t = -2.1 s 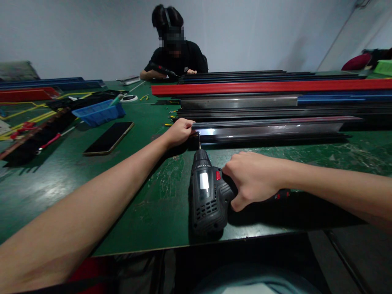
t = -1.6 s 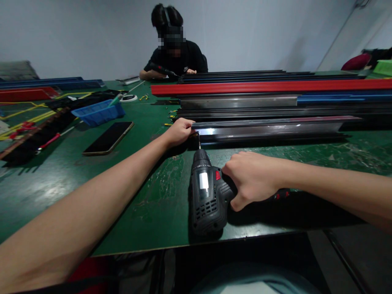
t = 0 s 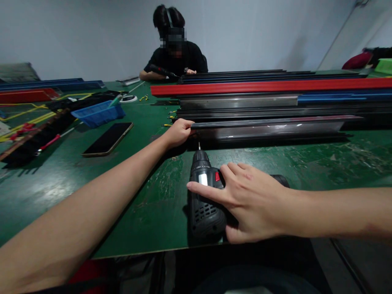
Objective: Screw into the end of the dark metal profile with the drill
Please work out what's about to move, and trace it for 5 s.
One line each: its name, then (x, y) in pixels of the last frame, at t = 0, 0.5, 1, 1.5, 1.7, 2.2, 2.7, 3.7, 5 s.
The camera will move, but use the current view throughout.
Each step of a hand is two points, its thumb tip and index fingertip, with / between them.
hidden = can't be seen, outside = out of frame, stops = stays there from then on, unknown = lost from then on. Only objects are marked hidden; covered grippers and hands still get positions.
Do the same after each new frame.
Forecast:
right hand: (219, 232)/(187, 185) (210, 255)/(191, 181) (226, 215)/(192, 174) (227, 211)/(233, 189) stops

